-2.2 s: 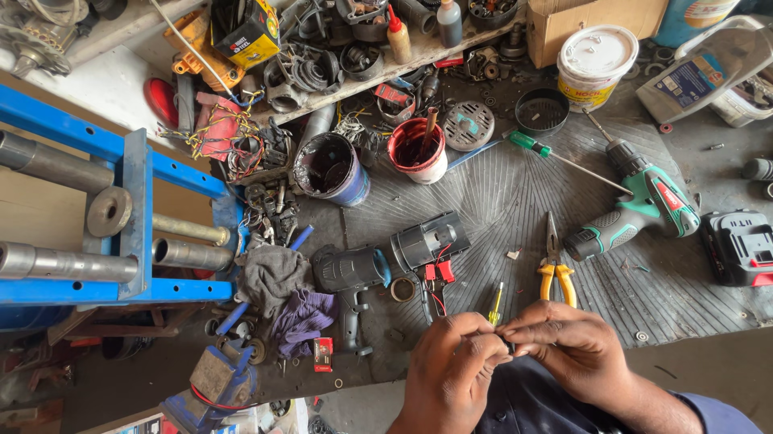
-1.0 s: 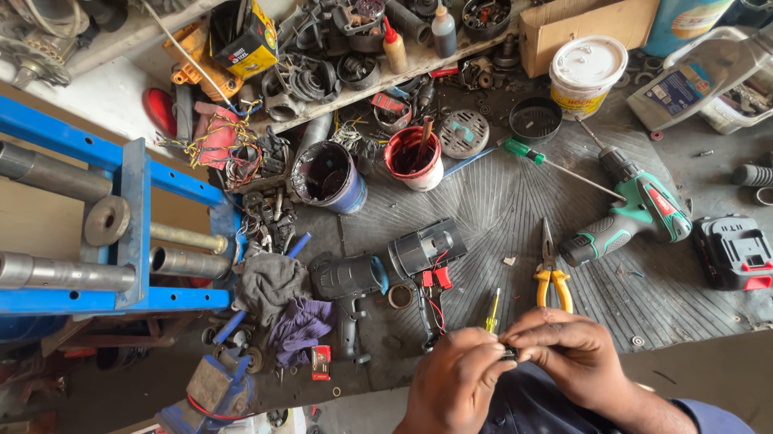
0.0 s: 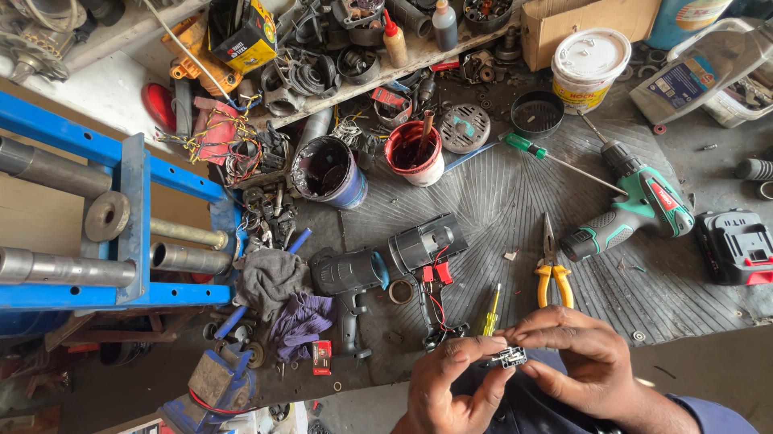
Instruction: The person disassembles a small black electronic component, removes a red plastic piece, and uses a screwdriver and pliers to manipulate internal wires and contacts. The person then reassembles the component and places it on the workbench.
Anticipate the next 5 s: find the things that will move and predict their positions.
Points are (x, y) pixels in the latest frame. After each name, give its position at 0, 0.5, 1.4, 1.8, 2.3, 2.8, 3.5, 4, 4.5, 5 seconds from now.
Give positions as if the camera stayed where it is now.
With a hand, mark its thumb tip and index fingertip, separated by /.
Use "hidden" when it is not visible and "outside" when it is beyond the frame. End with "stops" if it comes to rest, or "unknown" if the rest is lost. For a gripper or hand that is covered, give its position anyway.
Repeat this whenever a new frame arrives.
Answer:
small black switch component with metal contacts: (508, 357) (510, 357) (510, 358) (507, 356) (494, 302) (482, 299) hidden hidden hidden hidden
left hand: (511, 370)/(461, 348) (515, 370)/(468, 348) (514, 367)/(479, 342) (511, 365)/(473, 342) (415, 326)/(399, 304) (398, 342)/(392, 328) (425, 290)/(419, 289) (427, 287)/(418, 281) (429, 286)/(422, 284) (431, 281)/(422, 284)
right hand: (528, 368)/(519, 342) (529, 366)/(521, 344) (529, 367)/(521, 344) (526, 366)/(518, 341) (507, 321)/(509, 296) (490, 305)/(487, 287) (437, 292)/(431, 269) (435, 290)/(429, 273) (446, 292)/(437, 279) (452, 290)/(438, 277)

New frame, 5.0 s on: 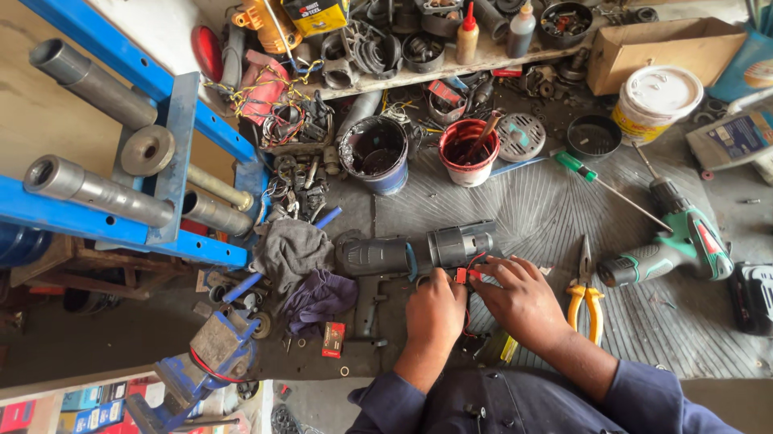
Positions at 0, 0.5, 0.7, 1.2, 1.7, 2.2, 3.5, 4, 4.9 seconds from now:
small red and black plastic switch: (461, 276) (460, 273) (464, 270) (474, 285) (465, 296) hidden hidden hidden hidden
left hand: (456, 284)/(446, 285) (466, 276)/(449, 280) (473, 271)/(454, 282) (469, 294)/(467, 279) (461, 305)/(465, 294) (469, 315)/(463, 305) (459, 307)/(456, 298) stops
right hand: (484, 296)/(473, 280) (482, 291)/(477, 282) (485, 292)/(481, 283) (486, 301)/(483, 270) (479, 308)/(480, 294) (477, 312)/(489, 315) (480, 318)/(481, 312) (479, 318)/(495, 318) (475, 319)/(488, 325)

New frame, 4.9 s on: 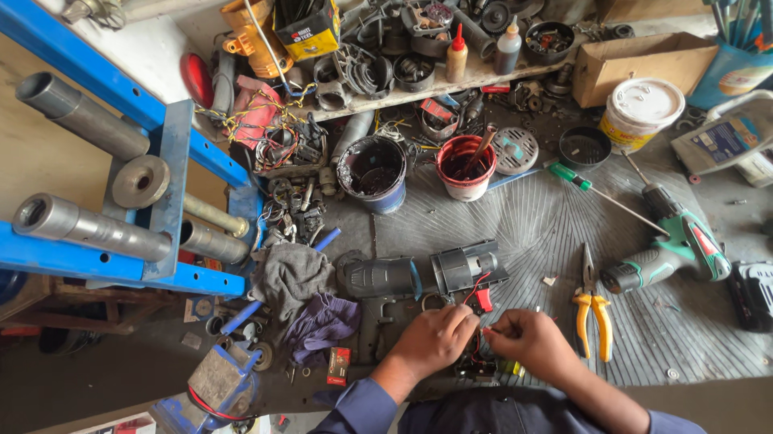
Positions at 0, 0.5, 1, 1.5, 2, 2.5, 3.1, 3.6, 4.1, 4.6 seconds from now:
small red and black plastic switch: hidden hidden hidden hidden hidden hidden (452, 332) (454, 330) (452, 328) (521, 377)
left hand: (469, 330)/(471, 322) (467, 329)/(472, 322) (467, 337)/(466, 327) (465, 331)/(468, 328) (468, 330)/(471, 325) (465, 336)/(463, 325) (467, 339)/(468, 327) (467, 337)/(466, 328) (464, 334)/(466, 325) (506, 382)/(514, 369)
right hand: (487, 337)/(500, 343) (487, 335)/(493, 341) (486, 344)/(492, 337) (485, 344)/(492, 337) (484, 339)/(491, 348) (485, 347)/(491, 342) (485, 350)/(488, 339) (484, 352)/(485, 341) (491, 353)/(495, 339) (531, 384)/(517, 363)

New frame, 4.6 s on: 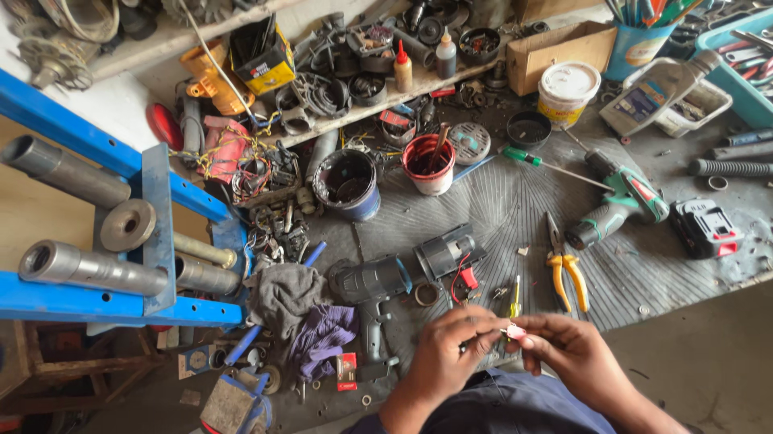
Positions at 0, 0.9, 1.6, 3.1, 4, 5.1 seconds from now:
small red and black plastic switch: (513, 332) (601, 285) (608, 290) (633, 278) (652, 277) (637, 280)
small yellow tester screwdriver: (515, 301) (515, 301) (515, 301) (540, 291) (629, 286) (613, 296)
left hand: (499, 332)/(503, 319) (606, 298)/(595, 299) (617, 296)/(613, 286) (553, 304)/(544, 286) (645, 289)/(645, 282) (642, 288)/(632, 286)
right hand: (525, 340)/(510, 327) (612, 296)/(592, 281) (610, 309)/(599, 294) (634, 288)/(638, 274) (653, 287)/(658, 275) (644, 295)/(638, 279)

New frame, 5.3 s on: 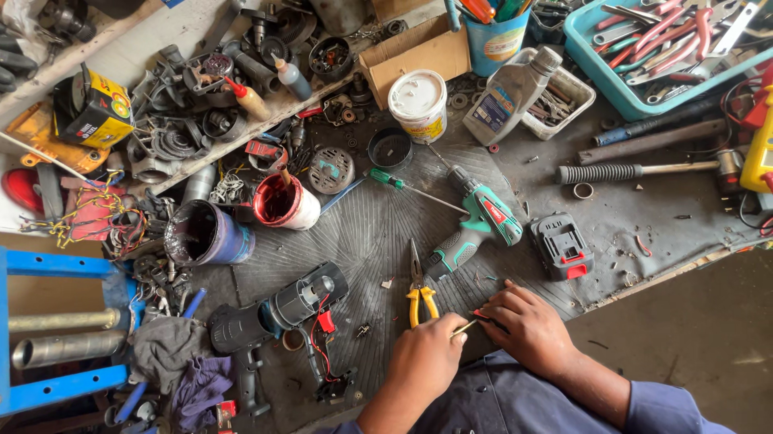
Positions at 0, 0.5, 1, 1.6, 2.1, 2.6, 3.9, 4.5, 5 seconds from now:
small red and black plastic switch: (481, 315) (502, 355) (513, 381) (505, 372) (507, 362) (505, 343) (491, 351) (482, 341) (490, 341)
small yellow tester screwdriver: (463, 328) (467, 363) (470, 390) (457, 377) (462, 389) (482, 380) (475, 378) (462, 351) (443, 339)
left hand: (464, 336)/(460, 326) (494, 365)/(492, 345) (509, 400)/(495, 375) (498, 381)/(495, 374) (504, 379)/(484, 367) (501, 373)/(498, 352) (480, 381)/(477, 362) (463, 356)/(450, 354) (438, 355)/(445, 328)
right hand: (485, 327)/(482, 312) (510, 376)/(508, 348) (524, 411)/(538, 371) (512, 389)/(518, 359) (524, 367)/(518, 348) (522, 352)/(514, 331) (507, 365)/(501, 351) (485, 354)/(481, 343) (504, 342)/(487, 321)

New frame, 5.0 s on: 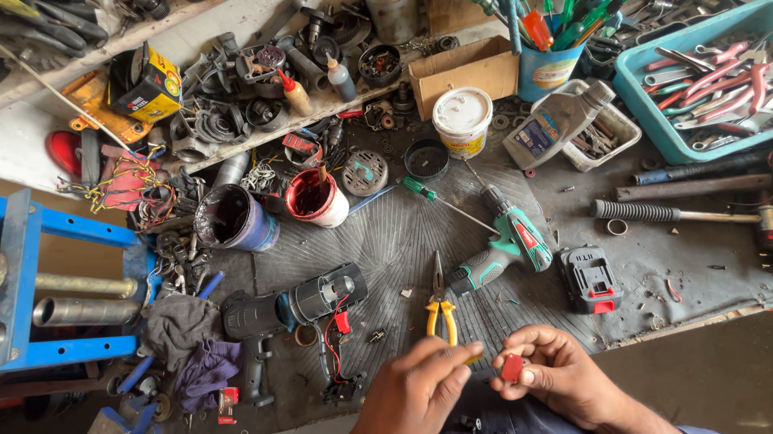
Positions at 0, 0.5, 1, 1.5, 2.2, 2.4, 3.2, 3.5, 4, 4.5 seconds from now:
small red and black plastic switch: (512, 368) (505, 361) (501, 360) (497, 361) (504, 362) (512, 358) (483, 396) (438, 427) outside outside
small yellow tester screwdriver: (472, 359) (485, 365) (468, 376) (484, 362) (490, 364) (464, 382) (451, 414) outside outside outside
left hand: (464, 375)/(473, 348) (479, 387)/(480, 361) (474, 374)/(474, 358) (475, 375)/(469, 368) (486, 372)/(480, 365) (488, 371)/(483, 362) (472, 419)/(465, 391) outside/(419, 421) outside outside
right hand: (527, 370)/(511, 347) (515, 371)/(503, 359) (510, 371)/(497, 356) (512, 368)/(495, 354) (516, 365)/(502, 350) (525, 363)/(510, 345) (504, 393)/(495, 398) (460, 422)/(460, 419) outside outside/(404, 429)

